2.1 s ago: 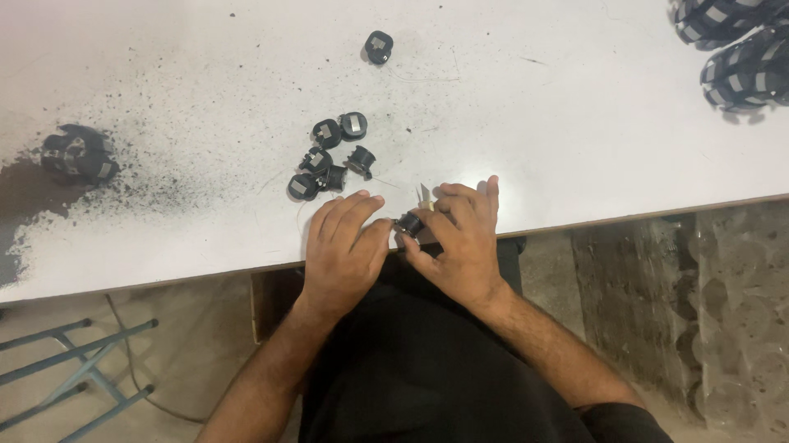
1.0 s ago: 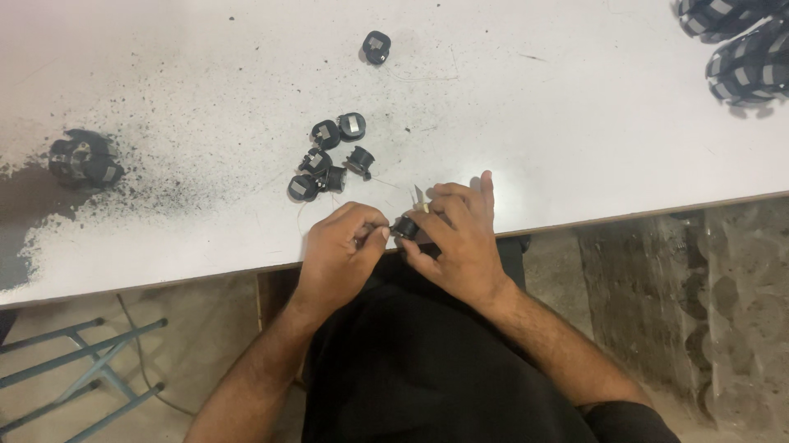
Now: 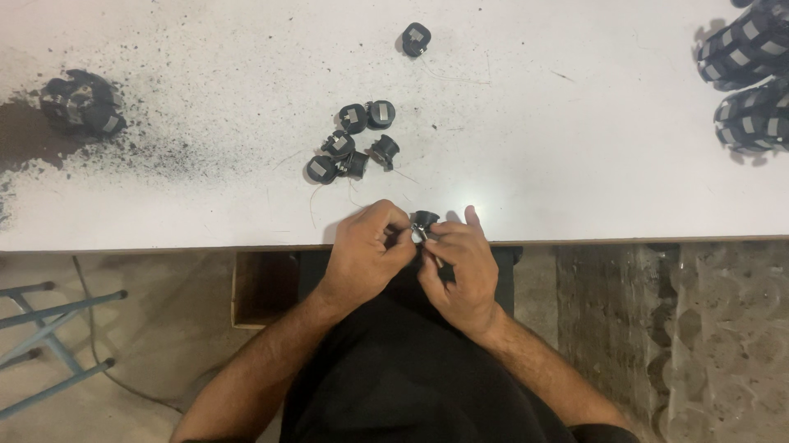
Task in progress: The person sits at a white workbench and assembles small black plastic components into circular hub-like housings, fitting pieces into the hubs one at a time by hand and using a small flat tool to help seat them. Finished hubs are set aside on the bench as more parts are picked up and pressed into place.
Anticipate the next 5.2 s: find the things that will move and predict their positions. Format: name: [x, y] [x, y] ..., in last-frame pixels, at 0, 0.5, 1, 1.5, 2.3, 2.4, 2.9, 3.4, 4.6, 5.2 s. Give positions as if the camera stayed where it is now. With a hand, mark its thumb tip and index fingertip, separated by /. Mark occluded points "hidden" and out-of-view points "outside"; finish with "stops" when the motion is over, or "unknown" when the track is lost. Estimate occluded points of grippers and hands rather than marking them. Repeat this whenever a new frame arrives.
small flat blade with taped handle: [427, 239] [485, 200] [446, 196] [445, 196] [472, 182] [487, 174] [459, 175] [432, 185] [426, 221] [438, 230]
black plastic coil bobbin: [424, 224] [427, 215] [436, 222] [431, 219] [410, 222] [362, 209] outside hidden hidden hidden
black plastic coil bobbin: [385, 150] [385, 150] [385, 150] [385, 150] [385, 150] [385, 150] [385, 150] [385, 150] [414, 244] [406, 233]
left hand: [408, 232]/[399, 230] [430, 242]/[413, 196] [430, 243]/[428, 193] [432, 241]/[426, 196] [405, 235]/[394, 199] [371, 223]/[356, 187] outside outside [401, 253]/[417, 226] [392, 245]/[390, 236]
right hand: [424, 251]/[430, 246] [486, 224]/[473, 213] [441, 240]/[437, 214] [439, 236]/[434, 216] [468, 212]/[465, 197] [489, 199]/[482, 190] [461, 198]/[453, 192] [431, 207]/[426, 200] [409, 258]/[422, 228] [421, 250]/[426, 238]

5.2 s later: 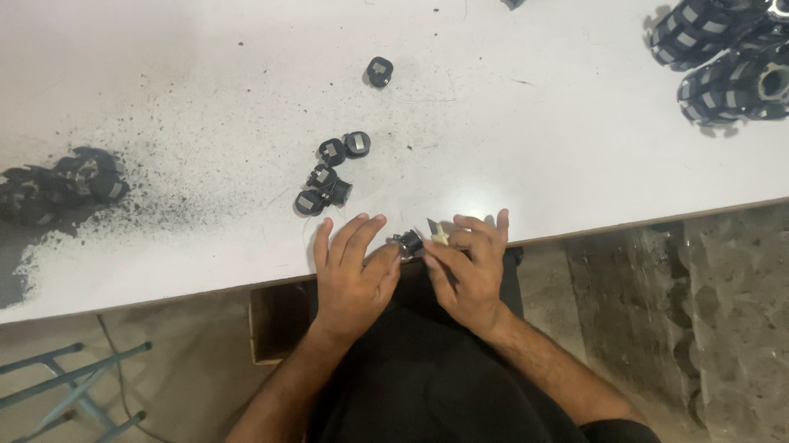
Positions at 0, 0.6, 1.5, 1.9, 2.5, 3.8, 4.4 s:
small flat blade with taped handle: [439, 235] [420, 262] [423, 264] [416, 257] [422, 254] [430, 221] [421, 258]
right hand: [426, 257]/[428, 245] [414, 265]/[417, 258] [417, 264]/[419, 260] [417, 267]/[419, 266] [427, 263]/[419, 261] [419, 261]/[427, 238] [423, 267]/[429, 260]

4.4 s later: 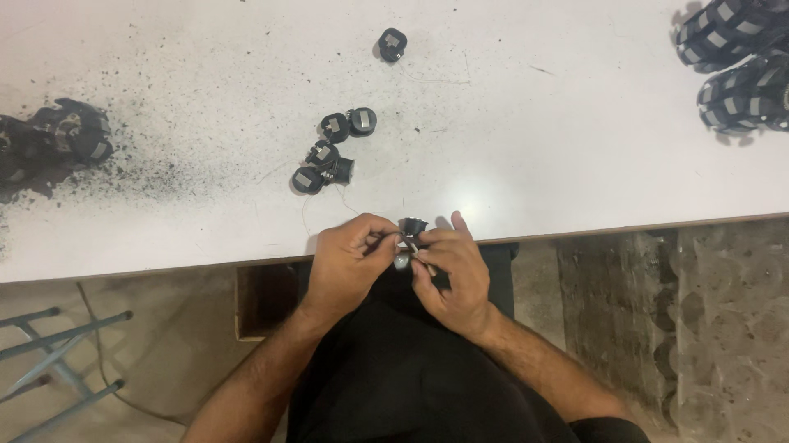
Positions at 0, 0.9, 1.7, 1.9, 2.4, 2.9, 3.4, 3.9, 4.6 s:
small flat blade with taped handle: [415, 251] [421, 249] [418, 246] [438, 227] [435, 229] [420, 211] [421, 213] [399, 250] [396, 250]
black plastic coil bobbin: [412, 230] [416, 229] [416, 231] [431, 207] [442, 179] stops
black plastic coil bobbin: [341, 170] [341, 170] [341, 170] [341, 170] [371, 204] [400, 238] [398, 235] stops
left hand: [397, 239]/[399, 234] [401, 236]/[400, 231] [402, 240]/[401, 233] [378, 218]/[364, 206] [384, 216]/[360, 197] [390, 253]/[396, 221] [383, 252]/[383, 240] [379, 252]/[376, 243] [382, 245]/[378, 238]
right hand: [417, 260]/[424, 255] [419, 258]/[425, 256] [420, 257]/[424, 254] [441, 240]/[445, 235] [426, 259]/[425, 242] [405, 263]/[410, 223] [408, 259]/[409, 230] [400, 261]/[404, 256] [400, 260]/[404, 259]

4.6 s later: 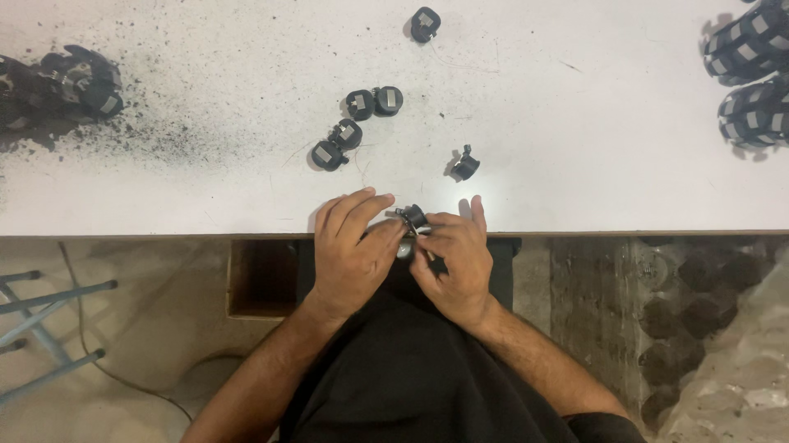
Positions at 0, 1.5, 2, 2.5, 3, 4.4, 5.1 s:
small flat blade with taped handle: [415, 235] [431, 203] [430, 205] [429, 205] [432, 203] [416, 230] [446, 168]
black plastic coil bobbin: [412, 218] [412, 223] [413, 225] [416, 226] [420, 226] [413, 218] [426, 194]
left hand: [403, 229]/[399, 222] [394, 228]/[389, 218] [393, 227]/[392, 221] [396, 229]/[397, 222] [404, 228]/[403, 218] [399, 230]/[392, 221] [411, 212]/[416, 182]
right hand: [417, 246]/[423, 244] [408, 237]/[421, 214] [410, 240]/[422, 216] [412, 244]/[423, 218] [415, 243]/[428, 217] [418, 243]/[421, 237] [432, 206]/[436, 181]

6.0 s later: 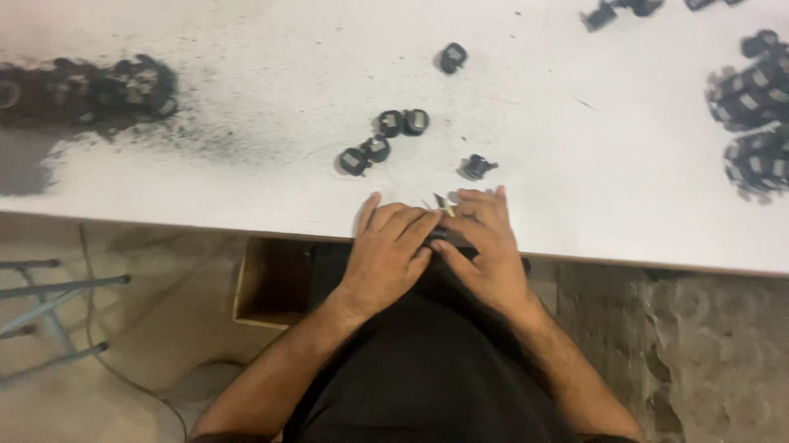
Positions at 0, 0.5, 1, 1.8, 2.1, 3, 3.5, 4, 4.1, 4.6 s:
small flat blade with taped handle: [445, 207] [487, 193] [456, 193] [458, 213] [457, 208] [463, 234] [440, 241] [436, 240] stops
black plastic coil bobbin: [477, 166] [477, 166] [472, 167] [502, 71] stops
black plastic coil bobbin: [436, 234] [13, 164] hidden hidden hidden hidden hidden hidden hidden hidden
black plastic coil bobbin: [354, 161] [354, 161] [354, 161] [404, 245] [433, 229] [435, 227] [436, 225] [431, 226] stops
left hand: [429, 253]/[437, 215] [33, 153]/outside outside [391, 253]/[409, 233] [393, 227]/[403, 196] [421, 242]/[419, 233] [419, 237]/[417, 239] [423, 234]/[419, 230] [420, 235]/[418, 229] [415, 237]/[418, 228]
right hand: [437, 246]/[441, 226] [484, 215]/[483, 207] [458, 215]/[449, 205] [442, 272]/[444, 231] [436, 249]/[446, 221] [458, 250]/[461, 239] [439, 253]/[445, 246] [436, 252]/[441, 247] [438, 251]/[443, 246] [432, 251]/[435, 250]

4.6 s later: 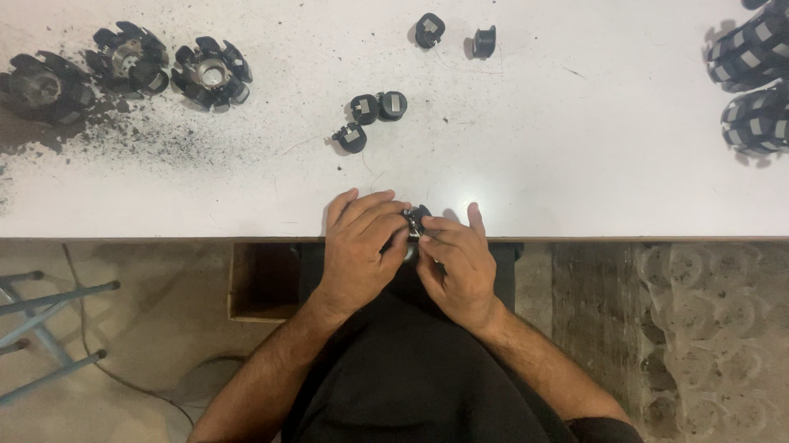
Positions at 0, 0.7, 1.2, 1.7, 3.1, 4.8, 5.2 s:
small flat blade with taped handle: [420, 234] [438, 198] [440, 199] [441, 200] [451, 185] [464, 163] [490, 173]
left hand: [403, 232]/[405, 223] [412, 227]/[410, 218] [408, 234]/[407, 228] [401, 222]/[398, 216] [422, 233]/[419, 188] outside [365, 162]/[346, 129]
right hand: [421, 245]/[424, 245] [416, 236]/[430, 208] [418, 237]/[433, 211] [421, 239]/[434, 216] [444, 233]/[440, 199] [450, 190]/[453, 180] [472, 198]/[477, 189]

